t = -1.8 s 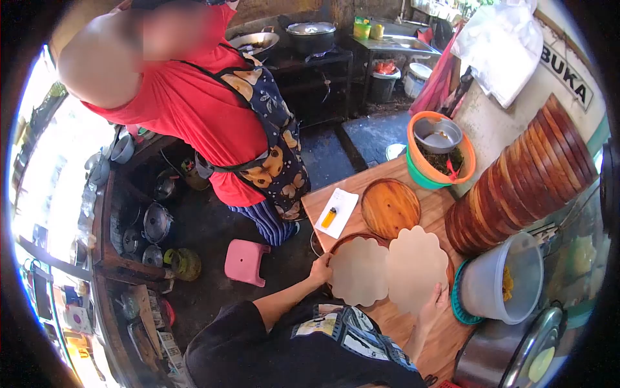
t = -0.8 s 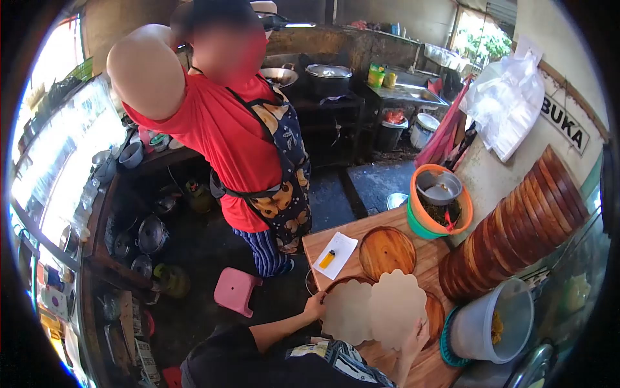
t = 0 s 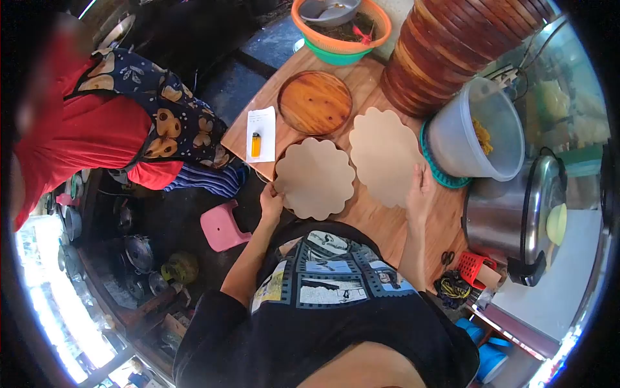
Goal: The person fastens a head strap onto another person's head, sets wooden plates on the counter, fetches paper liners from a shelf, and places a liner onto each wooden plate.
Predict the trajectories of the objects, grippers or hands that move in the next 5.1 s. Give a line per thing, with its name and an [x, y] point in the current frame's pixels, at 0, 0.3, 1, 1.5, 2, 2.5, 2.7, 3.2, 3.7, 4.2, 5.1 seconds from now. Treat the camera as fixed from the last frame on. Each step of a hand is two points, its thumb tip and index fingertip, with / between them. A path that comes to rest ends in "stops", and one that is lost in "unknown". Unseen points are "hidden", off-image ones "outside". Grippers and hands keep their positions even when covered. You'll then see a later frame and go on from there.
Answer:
scalloped brown paper liner: [386, 156] [380, 151] [327, 142] [337, 94] [313, 99] stops
left hand: [284, 195]/[282, 182] [283, 193]/[280, 185] [293, 125]/[294, 118] [295, 107]/[293, 109] [289, 108]/[285, 100] [288, 114]/[284, 106] [285, 114]/[282, 106] [268, 176]/[264, 169] [280, 203]/[276, 198] [282, 198]/[279, 196] [301, 194]/[300, 182]
right hand: [420, 165]/[414, 156] [412, 158]/[407, 147] [355, 141]/[352, 129] [371, 96]/[370, 92] [331, 117]/[323, 109] [333, 122]/[326, 116] [333, 124]/[326, 118] [361, 164]/[358, 158] [350, 185]/[353, 182] [348, 185]/[349, 183] [363, 199]/[367, 193]

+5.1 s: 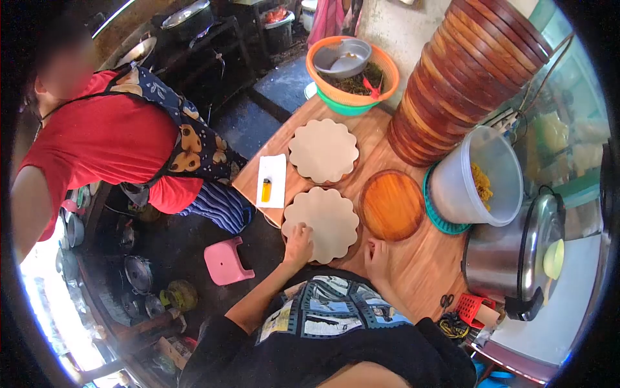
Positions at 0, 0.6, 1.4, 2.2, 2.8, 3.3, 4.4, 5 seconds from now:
left hand: [309, 240]/[309, 229] [311, 241]/[318, 228] [321, 236]/[321, 224] [323, 230]/[316, 224] [318, 231]/[321, 217] [316, 235]/[320, 222] [317, 236]/[320, 219] [321, 236]/[320, 223]
right hand: [367, 246]/[371, 241] [368, 251]/[371, 243] [372, 253]/[376, 245] [372, 258]/[377, 249] [375, 249]/[380, 239] [400, 266]/[409, 254] [377, 275]/[390, 266] [381, 280]/[389, 268]

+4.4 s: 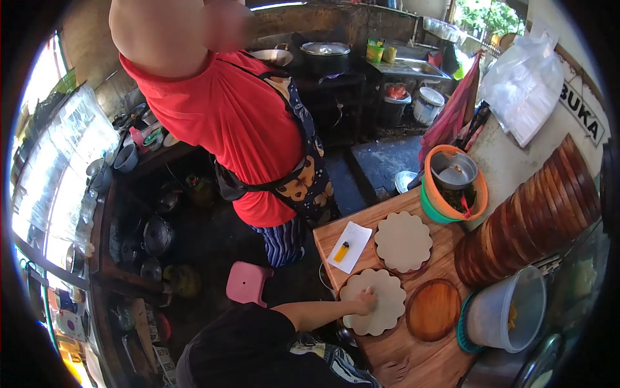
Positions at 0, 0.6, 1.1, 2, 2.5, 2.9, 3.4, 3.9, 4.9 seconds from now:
scalloped brown paper liner: [373, 302] [373, 300] [371, 299] [409, 319] stops
left hand: [365, 310]/[373, 297] [367, 312]/[371, 300] [366, 308]/[372, 297] outside [455, 384]/[462, 375] [469, 384]/[479, 374] outside/[473, 380] outside/[477, 385] outside
right hand: [396, 362]/[410, 358] [399, 367]/[410, 360] [410, 375]/[416, 366] unknown

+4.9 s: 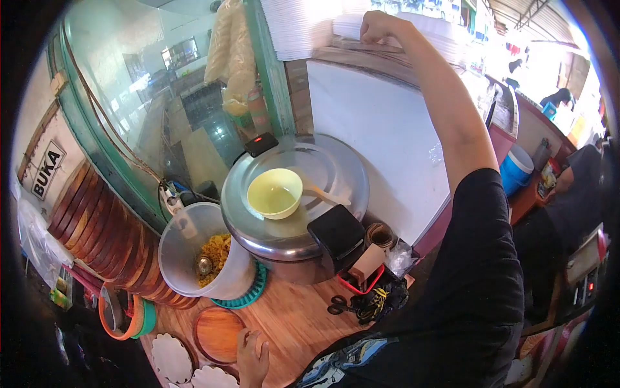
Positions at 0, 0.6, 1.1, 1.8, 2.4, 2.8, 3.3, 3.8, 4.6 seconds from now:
scalloped brown paper liner: hidden hidden hidden hidden hidden hidden hidden [380, 35] [268, 234]
scalloped brown paper liner: hidden hidden hidden hidden hidden hidden hidden [386, 33] [160, 349]
left hand: [266, 343]/[258, 332] [267, 344]/[260, 334] [267, 341]/[258, 330] [268, 340]/[262, 331] [271, 340]/[268, 331] [263, 289]/[262, 270] [385, 61]/[371, 46] [369, 44]/[367, 45] [160, 361]/[146, 301]
right hand: [369, 41]/[365, 39] [369, 40]/[364, 40] [369, 41]/[365, 41] [370, 42]/[366, 40] [370, 42]/[367, 40] [370, 42]/[368, 40] [369, 37]/[372, 33] [357, 20]/[360, 18] outside/[164, 330]

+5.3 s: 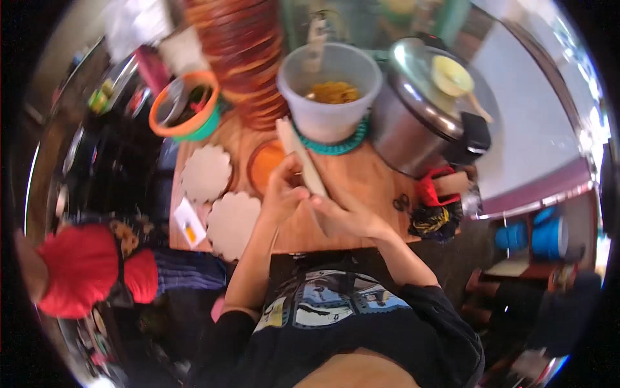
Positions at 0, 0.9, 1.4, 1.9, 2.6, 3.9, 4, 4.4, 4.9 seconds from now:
scalloped brown paper liner: [302, 173] [273, 197] [279, 189] [273, 168] [283, 171] [282, 169] stops
scalloped brown paper liner: [309, 175] [278, 194] [299, 186] [309, 150] [419, 80] hidden hidden hidden hidden
left hand: [304, 196]/[304, 155] [273, 192]/[276, 188] [268, 185]/[270, 191] [252, 164]/[253, 165] [262, 175]/[252, 166] [276, 196]/[276, 191] [275, 194]/[275, 190] [270, 196]/[269, 186] [251, 199]/[255, 184]
right hand: [312, 201]/[313, 154] [278, 206]/[278, 176] [301, 191]/[287, 174] [339, 172]/[317, 147] [465, 79]/[464, 74] [516, 42]/[517, 29] [517, 43]/[520, 30] [378, 127]/[392, 106] [308, 178]/[308, 179]

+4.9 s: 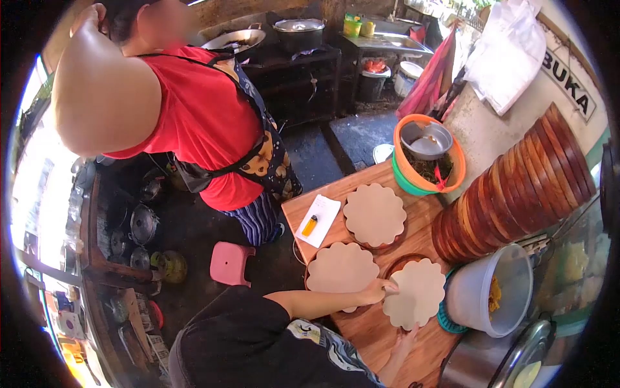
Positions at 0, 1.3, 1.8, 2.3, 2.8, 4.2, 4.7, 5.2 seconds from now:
scalloped brown paper liner: [374, 213] [374, 213] [374, 213] [369, 214] [371, 213] [376, 198] stops
scalloped brown paper liner: [415, 293] [412, 287] [413, 288] [410, 283] [410, 283] [414, 280] [410, 270] [411, 259]
round wooden plate: [375, 220] [375, 220] [375, 220] [369, 220] [371, 218] [376, 202] stops
round wooden plate: [413, 283] [413, 283] [413, 283] [413, 283] [413, 283] [414, 277] [410, 267] [411, 256]
left hand: [383, 292]/[398, 289] [386, 283]/[393, 279] [395, 266]/[398, 254] [346, 217]/[340, 213] [344, 213]/[342, 211] [361, 215]/[358, 214] [393, 251]/[393, 243] [328, 233]/[332, 229]
right hand: [418, 324]/[414, 320] [419, 313]/[416, 316] [419, 312]/[424, 315] [438, 284]/[440, 282] [424, 224]/[427, 220] [428, 282]/[437, 276] [417, 299]/[423, 298] [395, 302]/[400, 299]

